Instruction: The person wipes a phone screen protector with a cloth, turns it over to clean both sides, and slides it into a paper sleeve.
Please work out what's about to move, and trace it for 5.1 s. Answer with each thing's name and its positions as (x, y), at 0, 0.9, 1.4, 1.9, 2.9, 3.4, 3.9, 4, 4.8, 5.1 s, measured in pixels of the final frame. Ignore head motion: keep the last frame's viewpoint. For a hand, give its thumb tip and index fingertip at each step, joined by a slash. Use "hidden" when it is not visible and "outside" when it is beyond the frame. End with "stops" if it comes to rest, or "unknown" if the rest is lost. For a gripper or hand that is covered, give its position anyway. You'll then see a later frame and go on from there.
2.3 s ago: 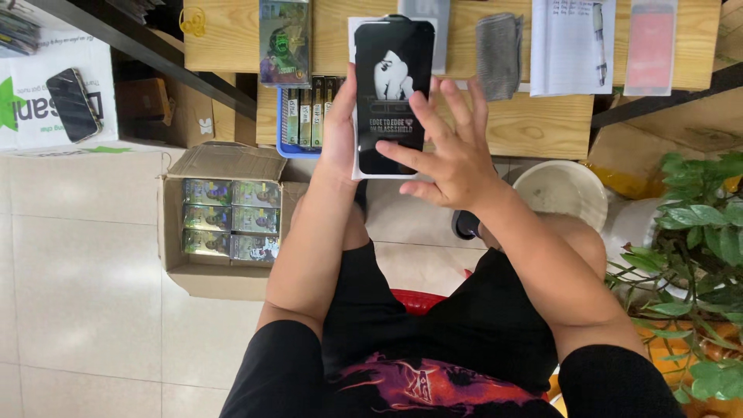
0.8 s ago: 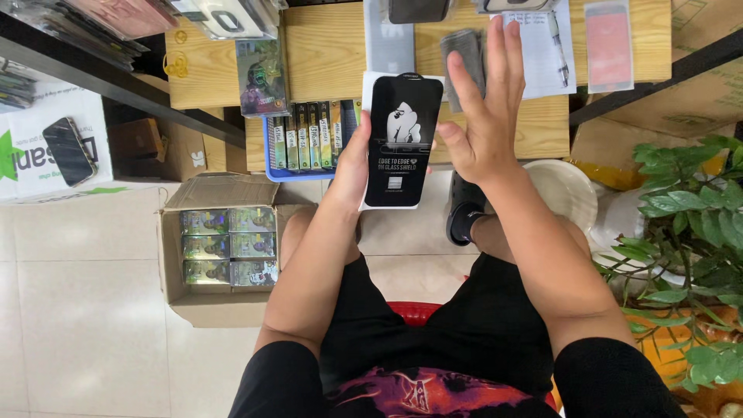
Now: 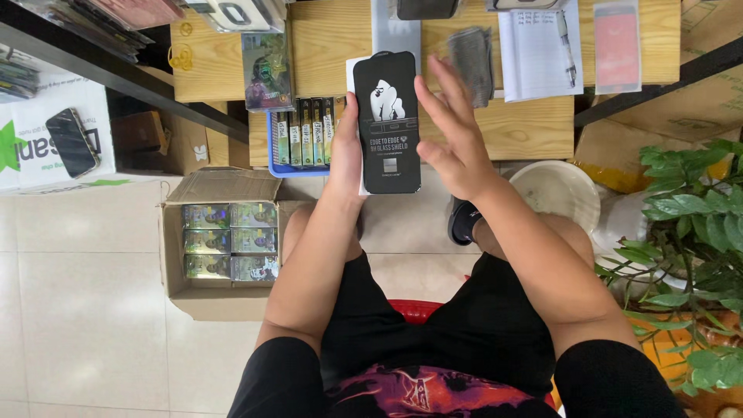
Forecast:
black glass screen protector with gorilla print: (388, 123) (342, 103) (325, 100) (348, 103) (343, 102) (373, 103) (422, 129) (429, 132) (438, 128) (441, 129)
white paper sleeve: (353, 93) (292, 65) (322, 166) (343, 161) (291, 60) (344, 85) (404, 122) (410, 125) stops
left hand: (352, 93)/(397, 94) (296, 82)/(349, 63) (278, 78)/(334, 44) (302, 78)/(358, 56) (293, 79)/(348, 54) (348, 86)/(374, 73) (439, 154)/(409, 72) (444, 162)/(415, 76) (448, 172)/(420, 76) (452, 175)/(424, 81)
right hand: (420, 142)/(416, 83) (382, 186)/(383, 133) (378, 184)/(374, 146) (363, 199)/(354, 163) (381, 202)/(366, 163) (387, 200)/(365, 160) (448, 148)/(420, 100) (461, 135)/(438, 84) (497, 125)/(455, 72) (446, 140)/(449, 63)

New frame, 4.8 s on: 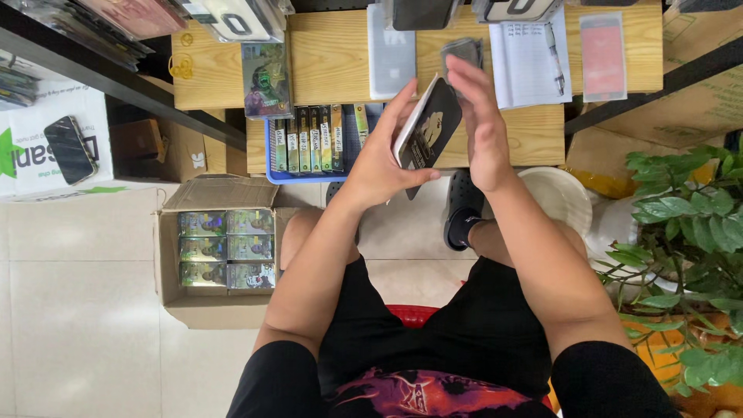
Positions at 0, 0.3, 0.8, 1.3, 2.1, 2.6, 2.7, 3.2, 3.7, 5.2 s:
black glass screen protector with gorilla print: (432, 131) (435, 132) (485, 124) (470, 124) (451, 146) (403, 152) (397, 153) (380, 125) (371, 127) (376, 122)
white paper sleeve: (407, 129) (409, 131) (385, 127) (401, 139) (425, 223) (363, 135) (357, 132) (341, 109) (334, 112) (341, 103)
grey cleaning cloth: (461, 56) (461, 56) (461, 56) (461, 56) (461, 56) (461, 56) (461, 56) (459, 72) (451, 86) (404, 140)
left hand: (442, 175)/(414, 81) (446, 177)/(418, 86) (357, 110)/(400, 90) (373, 119)/(412, 106) (410, 133)/(480, 138) (367, 129)/(429, 122) (361, 134)/(423, 121) (342, 108)/(404, 90) (334, 111)/(397, 93) (351, 116)/(383, 95)
right hand: (488, 127)/(447, 77) (440, 143)/(442, 69) (564, 82)/(487, 39) (547, 77)/(487, 26) (515, 83)/(451, 66) (510, 57)/(497, 51) (490, 72)/(496, 62) (464, 84)/(477, 73) (457, 84)/(471, 71) (417, 117)/(430, 112)

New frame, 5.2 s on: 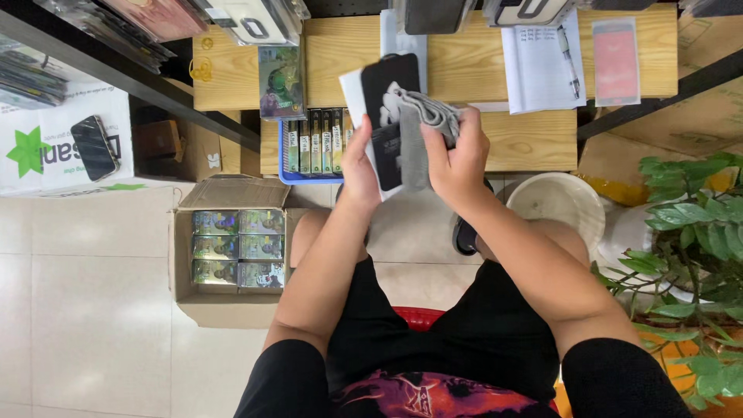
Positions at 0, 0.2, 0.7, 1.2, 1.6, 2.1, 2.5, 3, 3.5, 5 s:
black glass screen protector with gorilla print: (390, 125) (421, 139) (383, 120) (428, 157) (424, 155) (415, 145) (385, 122) (406, 135) (394, 146) (379, 121)
white paper sleeve: (356, 107) (394, 125) (345, 106) (415, 130) (413, 125) (385, 114) (340, 99) (379, 114) (367, 115) (331, 100)
grey cleaning cloth: (421, 130) hidden (409, 153) (469, 95) (461, 94) (444, 115) (390, 175) hidden (403, 89) (410, 125)
left hand: (366, 119)/(397, 99) (396, 130)/(423, 119) (357, 107)/(393, 89) (428, 141)/(431, 119) (428, 122)/(433, 100) (390, 125)/(420, 123) (354, 113)/(401, 96) (387, 123)/(420, 106) (380, 127)/(403, 112) (343, 110)/(395, 82)
right hand: (431, 120)/(443, 115) (456, 79)/(473, 81) (411, 141)/(424, 142) (454, 95)/(462, 99) (435, 95)/(449, 98) (415, 115)/(420, 118) (385, 167)/(381, 169) (479, 76)/(484, 66) (414, 134)/(389, 115) (449, 119)/(456, 112)

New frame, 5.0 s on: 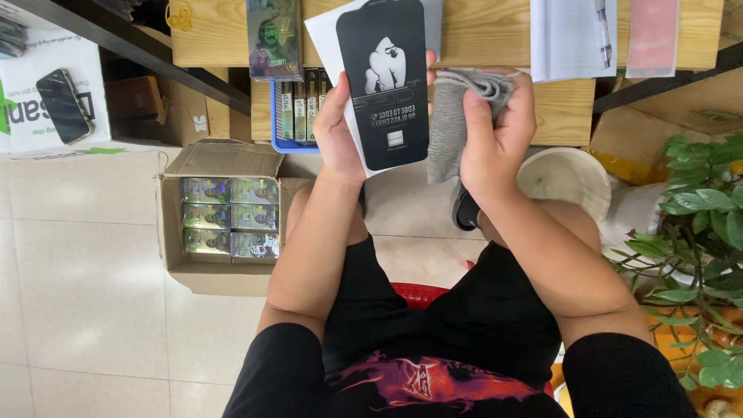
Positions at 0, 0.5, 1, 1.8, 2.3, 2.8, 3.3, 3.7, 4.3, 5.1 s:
black glass screen protector with gorilla print: (387, 88) (409, 104) (413, 110) (440, 133) (434, 135) (402, 107) (371, 86) (414, 114) (341, 66) (401, 96)
white paper sleeve: (331, 60) (369, 83) (380, 92) (428, 111) (406, 98) (349, 76) (315, 62) (376, 79) (282, 46) (348, 62)
grey cleaning cloth: (459, 114) (441, 98) (443, 98) (469, 80) (435, 106) (395, 148) (457, 117) (427, 84) (407, 154) (504, 92)
left hand: (346, 74)/(407, 40) (384, 100)/(406, 82) (396, 108)/(416, 79) (439, 121)/(449, 85) (420, 121)/(443, 111) (363, 91)/(430, 71) (332, 77)/(383, 40) (397, 96)/(418, 96) (301, 59)/(354, 19) (357, 78)/(415, 47)
right hand: (471, 90)/(479, 82) (454, 80)/(461, 74) (456, 80)/(465, 71) (480, 74)/(483, 61) (459, 95)/(450, 83) (410, 140)/(392, 138) (465, 96)/(477, 83) (403, 114)/(407, 96) (420, 135)/(412, 129) (546, 40)/(524, 47)

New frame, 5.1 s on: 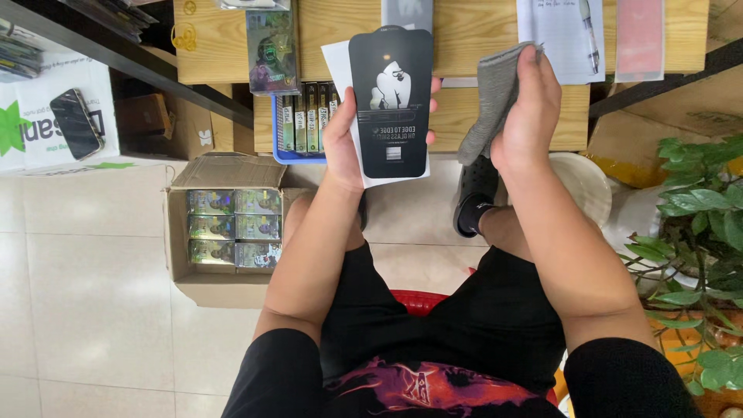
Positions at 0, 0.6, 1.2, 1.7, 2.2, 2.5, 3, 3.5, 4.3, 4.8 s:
black glass screen protector with gorilla print: (392, 106) (399, 102) (391, 101) (396, 108) (401, 104) (412, 100) (442, 101) (508, 103) (474, 135) (412, 118)
white paper sleeve: (341, 75) (349, 73) (341, 72) (345, 78) (352, 75) (364, 70) (424, 106) (417, 127) (425, 157) (374, 107)
grey cleaning cloth: (492, 100) (499, 96) (484, 93) (474, 93) (473, 91) (472, 92) (471, 89) (488, 38) (451, 60) (473, 90)
left hand: (349, 90)/(405, 59) (357, 86)/(415, 59) (351, 87)/(409, 57) (354, 94)/(418, 67) (360, 88)/(416, 62) (374, 83)/(430, 60) (449, 127)/(437, 69) (401, 96)/(443, 104) (428, 120)/(500, 134) (375, 93)/(441, 84)
right hand: (529, 50)/(510, 56) (542, 41)/(528, 82) (498, 71)/(497, 64) (493, 70)/(472, 60) (483, 69)/(471, 59) (480, 69)/(471, 59) (459, 104)/(455, 58) (572, 61)/(505, 35) (535, 91)/(448, 73) (475, 64)/(464, 59)

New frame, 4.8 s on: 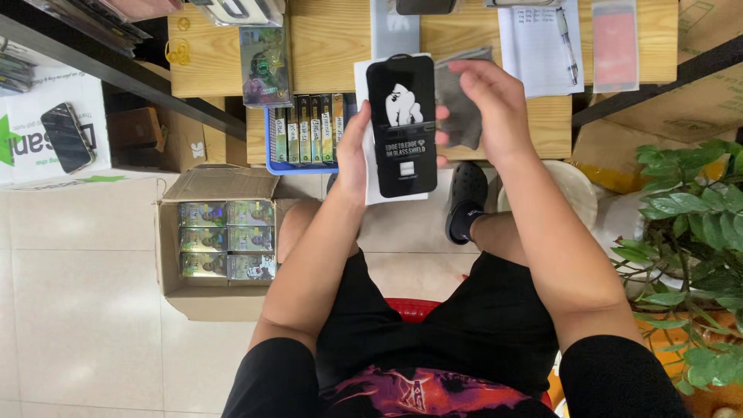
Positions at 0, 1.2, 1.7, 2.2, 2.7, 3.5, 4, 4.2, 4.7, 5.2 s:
black glass screen protector with gorilla print: (403, 127) (398, 119) (419, 140) (416, 137) (417, 138) (331, 91) (424, 133) (391, 118) (406, 122) (426, 144)
white paper sleeve: (366, 116) (364, 95) (389, 116) (382, 111) (387, 112) (271, 64) (395, 116) (352, 101) (374, 108) (407, 119)
grey cleaning cloth: (460, 100) (477, 80) (433, 88) (439, 76) (421, 93) (364, 175) (456, 86) (416, 107) (434, 102) (458, 86)
left hand: (367, 103)/(429, 94) (371, 102)/(415, 84) (398, 119)/(427, 102) (392, 119)/(431, 106) (401, 123)/(427, 102) (290, 74)/(343, 45) (407, 125)/(413, 108) (369, 105)/(389, 85) (404, 99)/(409, 99) (415, 130)/(425, 114)
right hand: (461, 75)/(451, 71) (486, 71)/(490, 61) (458, 103)/(442, 76) (458, 94)/(450, 69) (441, 110)/(423, 91) (373, 180)/(360, 172) (465, 65)/(477, 66) (425, 93)/(439, 89) (440, 90)/(449, 85) (471, 73)/(475, 69)

